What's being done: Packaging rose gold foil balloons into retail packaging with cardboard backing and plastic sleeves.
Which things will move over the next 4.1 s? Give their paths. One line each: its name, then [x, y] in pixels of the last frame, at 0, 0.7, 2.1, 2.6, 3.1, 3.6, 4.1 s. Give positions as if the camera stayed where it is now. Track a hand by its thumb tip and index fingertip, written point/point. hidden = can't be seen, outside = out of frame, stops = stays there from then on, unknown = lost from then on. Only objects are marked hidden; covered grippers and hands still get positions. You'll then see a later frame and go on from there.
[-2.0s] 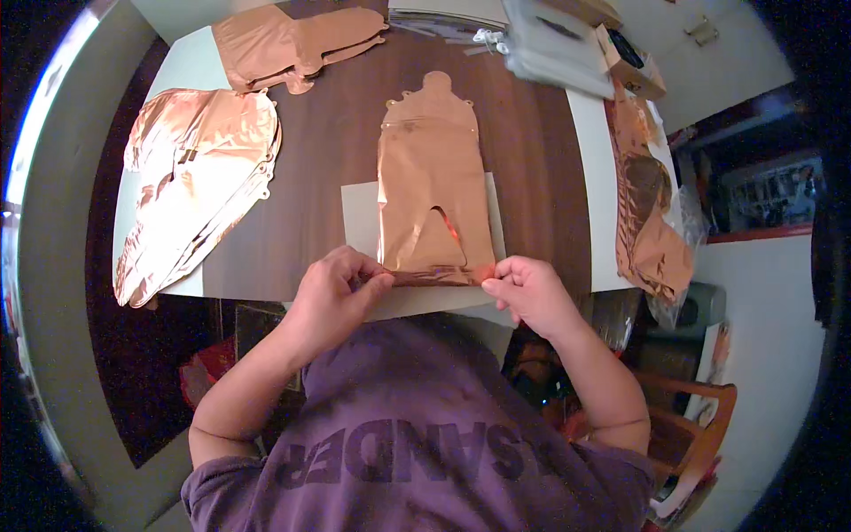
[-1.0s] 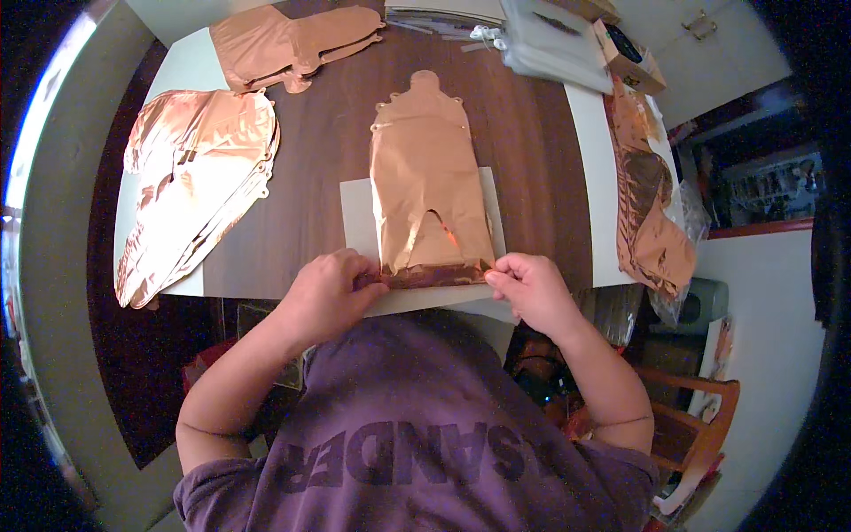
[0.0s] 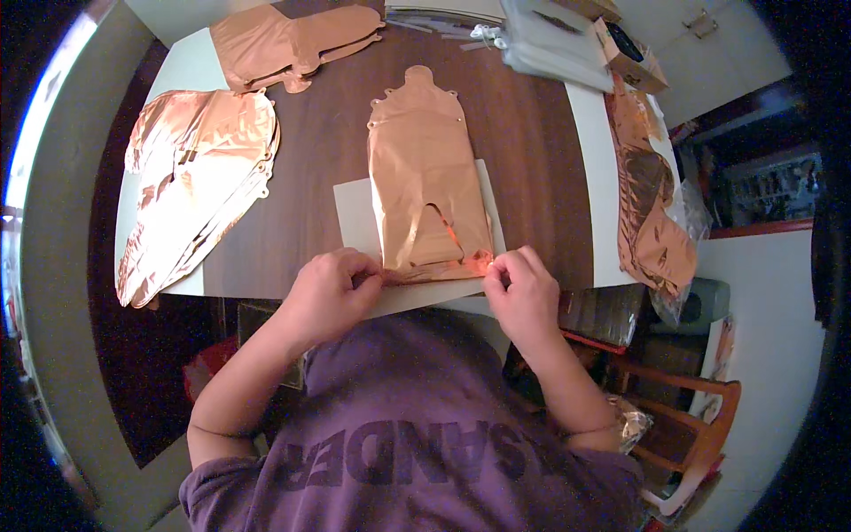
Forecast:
rose gold foil balloon: [425, 184] [428, 171] [425, 193] [431, 191] [427, 204] [442, 108] [428, 175]
cardboard backing card: [419, 238] [423, 260] [424, 233] [427, 231] [423, 246] [421, 138] [427, 217]
left hand: [375, 281]/[375, 280] [390, 248]/[388, 230] [386, 306]/[393, 285] [378, 295]/[387, 277] [375, 306]/[384, 292] [346, 214]/[371, 184] [383, 285]/[397, 259]
right hand: [490, 268]/[499, 268] [469, 255]/[480, 215] [467, 289]/[462, 265] [467, 288]/[460, 263] [467, 301]/[461, 278] [532, 222]/[526, 181] [440, 304]/[432, 254]

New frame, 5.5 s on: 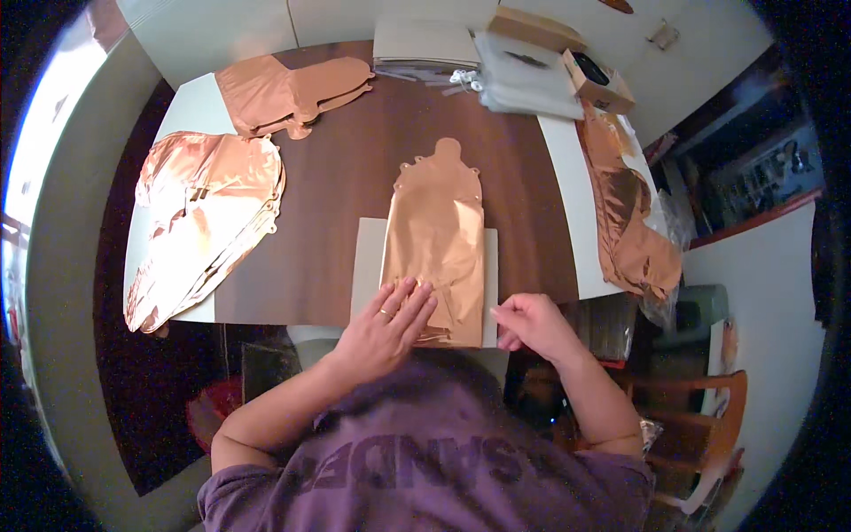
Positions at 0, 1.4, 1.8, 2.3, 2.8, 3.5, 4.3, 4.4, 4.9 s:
rose gold foil balloon: [435, 246] [421, 223] [424, 220] [416, 216] [404, 220] stops
left hand: [413, 337]/[426, 294] [419, 308]/[427, 271] [414, 303]/[421, 264] [415, 323]/[427, 275] [391, 321]/[385, 274] [384, 307]/[387, 270] [405, 316]/[385, 248] stops
right hand: [492, 310]/[498, 324] [465, 296]/[478, 261] [473, 270]/[479, 239] [455, 275]/[461, 232] [414, 297]/[418, 244] [408, 297]/[414, 236] [399, 292]/[412, 236] [405, 290]/[419, 234] [408, 336]/[416, 273]

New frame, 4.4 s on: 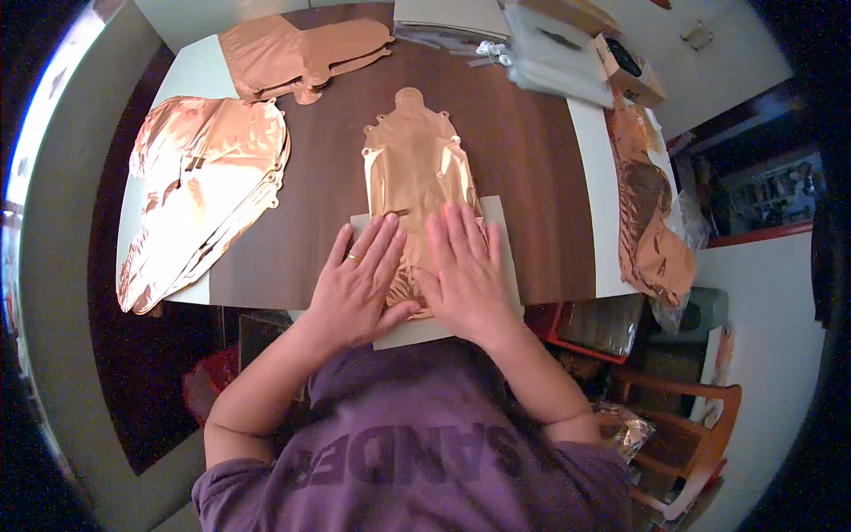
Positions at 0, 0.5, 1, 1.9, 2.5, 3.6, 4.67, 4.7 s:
rose gold foil balloon: [420, 202] [421, 203] [419, 200] [428, 229] [427, 287] [449, 359] [441, 250] [443, 251]
cardboard backing card: [436, 269] [435, 270] [434, 268] [434, 289] [431, 331] [446, 404] [447, 271] [447, 272]
left hand: [416, 304]/[398, 230] [413, 305]/[395, 232] [463, 288]/[485, 242] [417, 292]/[410, 227] [381, 295]/[340, 212] [376, 375]/[380, 350] [447, 200]/[445, 182] [449, 201]/[446, 185]
right hand: [417, 275]/[436, 215] [417, 325]/[431, 259] [404, 341]/[404, 289] [499, 330]/[520, 321] [483, 353]/[473, 338] [521, 366]/[517, 348] [488, 202]/[493, 205] [490, 202]/[495, 205]

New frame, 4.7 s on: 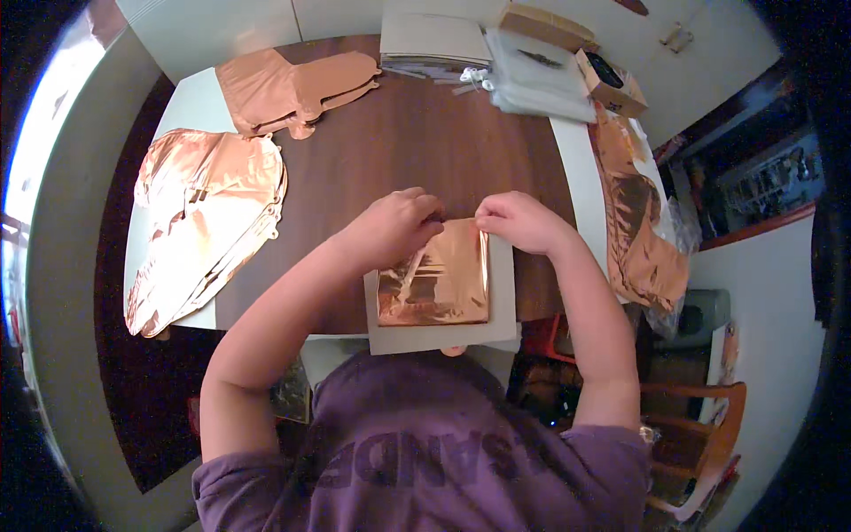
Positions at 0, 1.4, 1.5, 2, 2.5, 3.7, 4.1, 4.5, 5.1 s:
rose gold foil balloon: [435, 274] [449, 255] [452, 255] [448, 258] [451, 266] [451, 293] [443, 297] stops
cardboard backing card: [440, 294] [448, 277] [447, 279] [441, 275] [441, 282] [446, 306] [439, 306] [445, 308] [446, 301]
left hand: [438, 226]/[435, 212] [465, 265]/[449, 204] [465, 266]/[448, 204] [460, 270]/[446, 209] [460, 278]/[446, 216] [451, 320]/[451, 250] [454, 279]/[453, 225] [468, 239]/[451, 233] [454, 234]/[437, 233]
right hand: [479, 225]/[484, 228] [507, 298]/[530, 266] [507, 303]/[527, 273] [485, 332]/[494, 291] [492, 341]/[498, 340] [504, 317]/[503, 311] [496, 321]/[493, 317] [493, 327]/[492, 326] [495, 318]/[487, 318]

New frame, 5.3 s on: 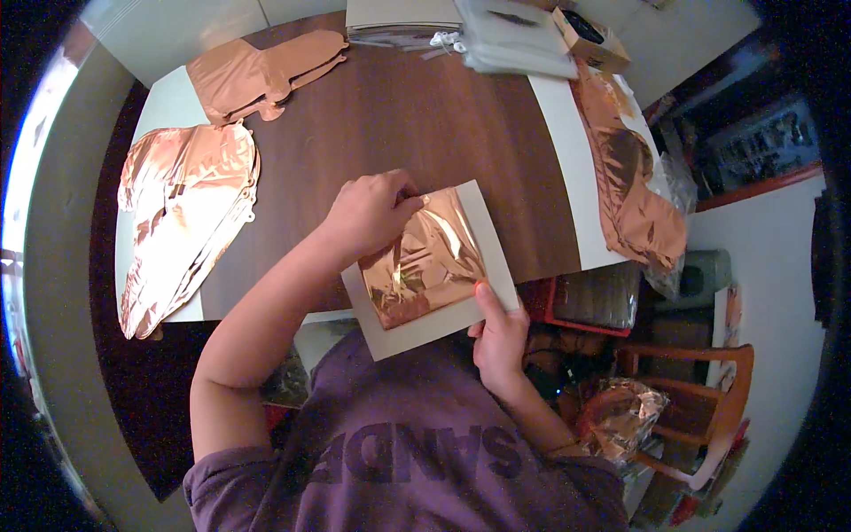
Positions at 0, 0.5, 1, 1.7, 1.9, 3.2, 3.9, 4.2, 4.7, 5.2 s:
rose gold foil balloon: [422, 261] [426, 248] [424, 242] [407, 250] [407, 250] [407, 246] [418, 240] [423, 233] [418, 240] [412, 233]
cardboard backing card: [429, 270] [425, 262] [424, 259] [420, 263] [420, 263] [420, 263] [420, 263] [439, 288] [469, 162] [393, 248]
left hand: [419, 205]/[406, 201] [428, 228]/[413, 207] [447, 273]/[413, 205] [400, 278]/[367, 214] [375, 278]/[347, 214] [387, 307]/[399, 261] [376, 283]/[390, 246] [373, 281]/[392, 237] [365, 273]/[388, 239] [370, 263]/[383, 233]
right hand: [481, 283]/[479, 283] [481, 280]/[477, 280] [511, 271]/[536, 233] [419, 249]/[430, 190] [421, 248]/[429, 189] [416, 244]/[427, 185] [513, 265]/[520, 266] [516, 305]/[509, 295] [532, 206]/[533, 208] [461, 189]/[472, 169]

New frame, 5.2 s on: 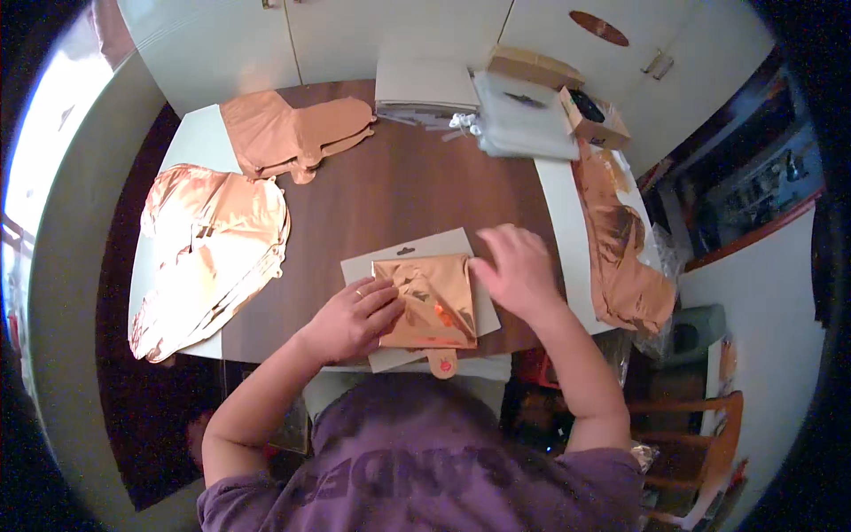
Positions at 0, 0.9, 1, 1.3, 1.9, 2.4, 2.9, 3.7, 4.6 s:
cardboard backing card: [420, 299] [420, 299] [420, 299] [420, 299] [420, 299] [420, 299] [420, 299] [406, 316] [406, 318]
small white ribbon coil: hidden [477, 139] [474, 163] [489, 245] [451, 274] [411, 303] hidden hidden hidden
left hand: [386, 326]/[400, 302] [392, 337]/[403, 308] [391, 337]/[401, 309] [387, 332]/[402, 305] [372, 300]/[399, 280] [376, 292]/[401, 276] [376, 327]/[399, 305] [421, 354]/[414, 270] [419, 363]/[410, 271]
right hand: [472, 266]/[482, 249] [478, 148]/[483, 148] [481, 168]/[484, 167] [496, 251]/[501, 247] [445, 359]/[447, 317] [435, 335]/[441, 323] [481, 312]/[491, 281] [480, 281]/[472, 259] [474, 277]/[472, 271]

